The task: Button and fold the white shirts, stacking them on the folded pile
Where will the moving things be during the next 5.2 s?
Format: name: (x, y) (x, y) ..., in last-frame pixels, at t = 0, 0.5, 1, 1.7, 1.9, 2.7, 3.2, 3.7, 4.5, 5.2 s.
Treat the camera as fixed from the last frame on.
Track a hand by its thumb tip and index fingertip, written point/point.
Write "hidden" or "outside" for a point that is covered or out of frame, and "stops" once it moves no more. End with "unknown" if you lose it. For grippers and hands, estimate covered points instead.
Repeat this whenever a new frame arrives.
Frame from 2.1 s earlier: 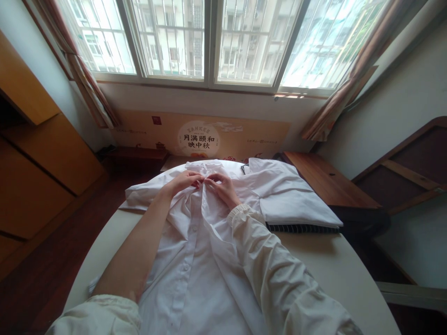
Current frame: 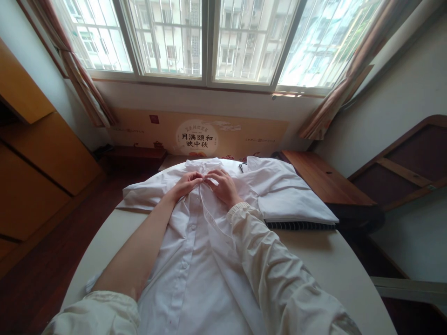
left hand: (205, 180)/(205, 180) (205, 180)/(204, 179) (206, 182)/(205, 181) (205, 182)/(205, 180) (205, 182)/(204, 180) (205, 182)/(204, 180) (205, 182)/(204, 181) (205, 181)/(205, 180) (206, 180)/(206, 181) (206, 187)/(199, 188)

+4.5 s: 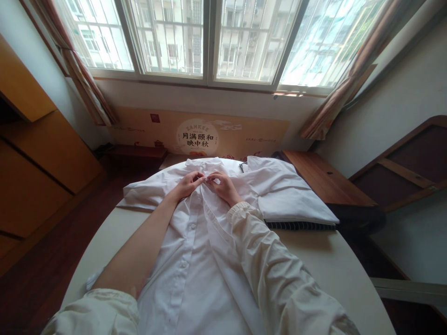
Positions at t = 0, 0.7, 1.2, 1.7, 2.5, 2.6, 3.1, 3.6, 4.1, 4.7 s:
left hand: (207, 179)/(206, 180) (206, 186)/(200, 187) (206, 187)/(198, 190) (205, 178)/(206, 179) (203, 204)/(206, 200) (206, 206)/(208, 205) (206, 202)/(208, 203) (206, 195)/(201, 194) (202, 193)/(202, 193) (204, 194)/(203, 191)
right hand: (205, 180)/(205, 180) (209, 178)/(208, 180) (206, 182)/(207, 173) (212, 234)/(215, 206) (222, 218)/(224, 210) (224, 219)/(226, 212) (215, 205)/(222, 205) (212, 201)/(210, 198) (213, 196)/(214, 195) (208, 191)/(207, 186)

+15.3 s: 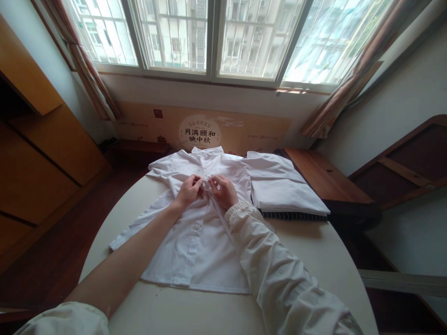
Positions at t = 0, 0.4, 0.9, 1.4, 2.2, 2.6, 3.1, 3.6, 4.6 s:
left hand: (206, 179)/(203, 182) (204, 181)/(202, 182) (207, 200)/(205, 195) (205, 205)/(204, 205) (205, 202)/(205, 202) (206, 202)/(207, 203) (207, 202)/(207, 203) (208, 208)/(206, 210) (209, 207)/(212, 206)
right hand: (210, 182)/(208, 184) (217, 203)/(218, 200) (220, 202)/(219, 204) (217, 203)/(215, 200) (210, 204)/(209, 201) (207, 205)/(209, 202) (211, 205)/(210, 204) stops

